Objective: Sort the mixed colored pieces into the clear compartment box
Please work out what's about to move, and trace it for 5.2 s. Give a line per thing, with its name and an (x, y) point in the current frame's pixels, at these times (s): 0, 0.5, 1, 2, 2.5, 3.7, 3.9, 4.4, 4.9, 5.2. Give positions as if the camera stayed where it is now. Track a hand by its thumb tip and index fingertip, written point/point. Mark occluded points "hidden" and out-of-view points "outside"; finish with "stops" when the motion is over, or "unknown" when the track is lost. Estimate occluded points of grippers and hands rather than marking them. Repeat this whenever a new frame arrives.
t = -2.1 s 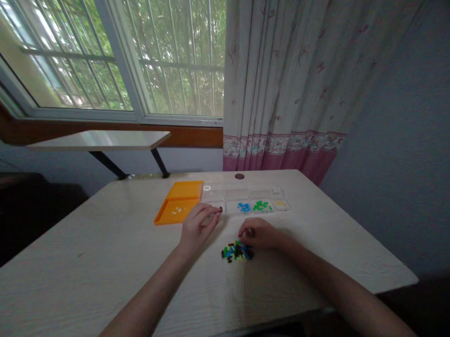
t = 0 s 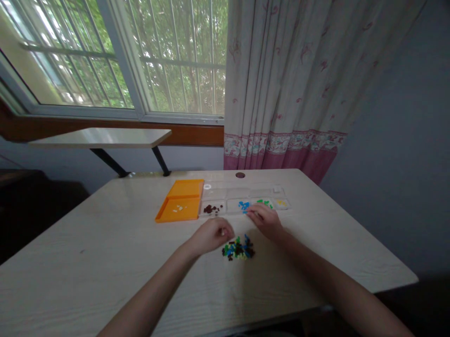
small dark brown piece: hidden (233, 242) (233, 225) (234, 220) (220, 206) hidden hidden hidden hidden hidden
small blue piece: hidden hidden hidden hidden (246, 237) (239, 228) (237, 228) (236, 227) (249, 211) (251, 209)
left hand: (232, 235)/(233, 237) (230, 242)/(231, 245) (230, 224)/(229, 229) (232, 222)/(233, 222) (216, 210)/(218, 210) (234, 229)/(236, 230) (233, 229)/(235, 230) (232, 227)/(234, 230) (221, 245)/(223, 247) (219, 246)/(223, 249)
right hand: (248, 213)/(245, 214) (258, 207)/(253, 207) (251, 205)/(247, 203) (241, 223)/(239, 222) (249, 234)/(246, 236) (240, 227)/(240, 227) (240, 228)/(238, 227) (239, 229)/(238, 228) (252, 212)/(249, 212) (253, 209)/(250, 210)

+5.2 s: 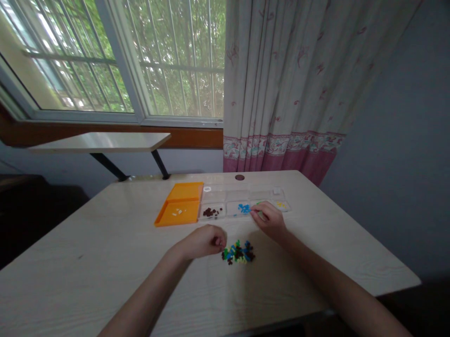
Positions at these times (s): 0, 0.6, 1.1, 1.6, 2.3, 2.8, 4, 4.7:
small white piece: hidden (231, 223) (234, 225) (235, 225) (223, 216) (190, 204) hidden hidden
small blue piece: hidden hidden hidden hidden (247, 244) (247, 243) (236, 233) (236, 230)
left hand: (219, 249)/(223, 253) (228, 221)/(228, 225) (234, 226)/(232, 229) (233, 226)/(233, 227) (220, 219)/(221, 218) (189, 204)/(188, 205) (233, 235)/(234, 235) (233, 233)/(233, 233)
right hand: (253, 212)/(250, 212) (249, 210)/(245, 207) (237, 228)/(236, 228) (238, 226)/(237, 228) (251, 240)/(247, 240) (249, 238)/(247, 241) (239, 231)/(239, 230) (239, 232)/(238, 232)

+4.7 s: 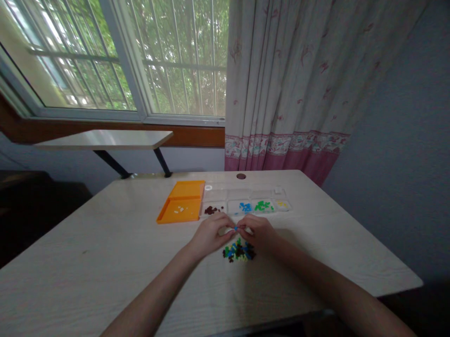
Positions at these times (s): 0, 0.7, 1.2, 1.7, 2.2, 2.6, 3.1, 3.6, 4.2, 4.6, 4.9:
small blue piece: (237, 228) (251, 210) (250, 202) hidden hidden hidden hidden hidden hidden hidden hidden
small green piece: (226, 248) (227, 247) (229, 227) (235, 224) (235, 225) (250, 208) (253, 207) (264, 201) hidden hidden hidden
small dark brown piece: hidden hidden hidden hidden (224, 251) (224, 251) (224, 249) (229, 225) (236, 227) stops
left hand: (234, 231)/(234, 231) (226, 255)/(225, 250) (224, 229)/(231, 228) (234, 228)/(233, 227) (235, 227)/(235, 226) (223, 247)/(221, 247) (221, 254)/(223, 254) (228, 224)/(228, 229) (235, 226)/(235, 232) (236, 228)/(236, 228) (234, 228)/(236, 227)
right hand: (240, 230)/(239, 230) (253, 211)/(252, 212) (252, 204)/(250, 204) (237, 227)/(235, 223) (239, 227)/(236, 225) (253, 211)/(249, 208) (254, 210)/(250, 207) (268, 202)/(264, 198) (241, 228)/(239, 228) stops

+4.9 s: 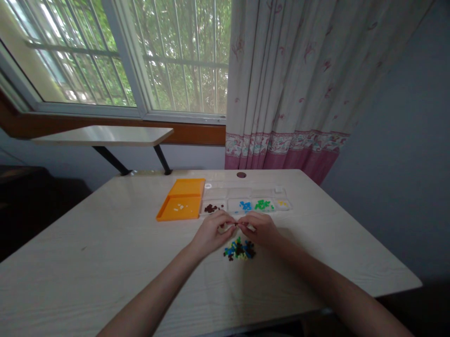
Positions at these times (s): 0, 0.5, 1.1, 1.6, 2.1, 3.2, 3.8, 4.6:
small dark brown piece: (236, 224) (222, 210) (209, 206) hidden hidden hidden hidden hidden
small blue piece: hidden hidden (243, 234) (239, 229) (238, 227) (251, 211) (252, 207) hidden
left hand: (234, 226)/(236, 226) (220, 213)/(222, 210) (207, 208)/(208, 206) (239, 229)/(240, 232) (237, 226)/(237, 230) (228, 244)/(232, 244) (229, 231)/(229, 234) (237, 229)/(233, 230)
right hand: (242, 225)/(239, 225) (247, 240)/(244, 239) (248, 234)/(244, 235) (241, 232)/(241, 231) (239, 229)/(239, 227) (253, 212)/(252, 212) (254, 209)/(253, 207) (238, 229)/(237, 229)

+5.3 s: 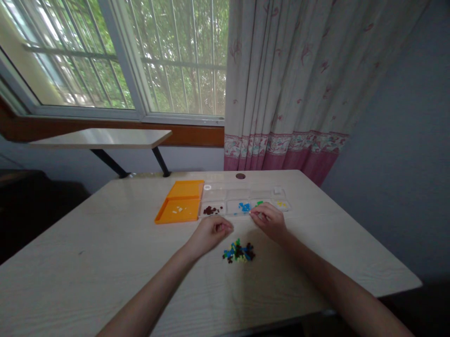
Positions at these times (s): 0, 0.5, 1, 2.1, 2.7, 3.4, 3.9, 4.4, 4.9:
small white piece: (233, 228) (237, 225) (196, 204) hidden hidden hidden hidden hidden hidden
small dark brown piece: hidden hidden (247, 232) (238, 231) (239, 230) (212, 206) (207, 207) hidden hidden
small dark brown piece: hidden hidden hidden hidden hidden (250, 247) (248, 240) (241, 227) (239, 228)
left hand: (231, 229)/(230, 231) (236, 227)/(236, 228) (196, 207)/(195, 208) (232, 232)/(236, 233) (235, 234)/(237, 232) (209, 211)/(210, 207) (204, 208)/(205, 207) (231, 227)/(233, 226) (237, 231)/(239, 230)
right hand: (253, 214)/(251, 214) (241, 228)/(238, 227) (249, 231)/(248, 233) (243, 231)/(240, 231) (242, 231)/(239, 230) (256, 249)/(251, 246) (252, 238)/(248, 240) (243, 230)/(243, 229) (242, 230)/(241, 229)

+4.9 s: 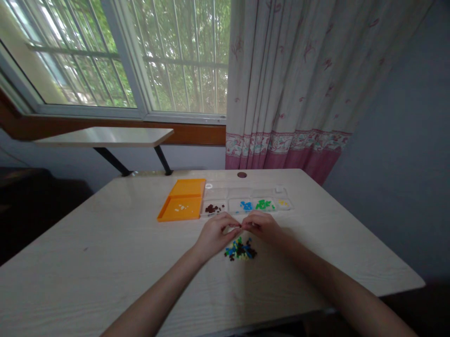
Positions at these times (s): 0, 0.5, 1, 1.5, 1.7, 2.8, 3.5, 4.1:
small dark brown piece: (241, 227) (237, 222) (223, 210) (210, 204) hidden hidden hidden hidden
small blue piece: hidden hidden hidden (251, 238) (249, 233) (239, 226) (252, 210) (252, 202)
small green piece: hidden hidden hidden hidden hidden hidden (239, 240) (237, 229)
left hand: (239, 229)/(241, 228) (233, 224)/(236, 222) (222, 213)/(223, 209) (209, 204)/(209, 204) (211, 208)/(213, 206) (235, 228)/(238, 229) (236, 236)/(242, 239) (233, 229)/(235, 230)
right hand: (244, 229)/(243, 228) (246, 227)/(243, 226) (252, 240)/(248, 239) (256, 237)/(252, 237) (251, 232)/(250, 232) (241, 228)/(242, 227) (254, 211)/(252, 211) (255, 204)/(252, 202)

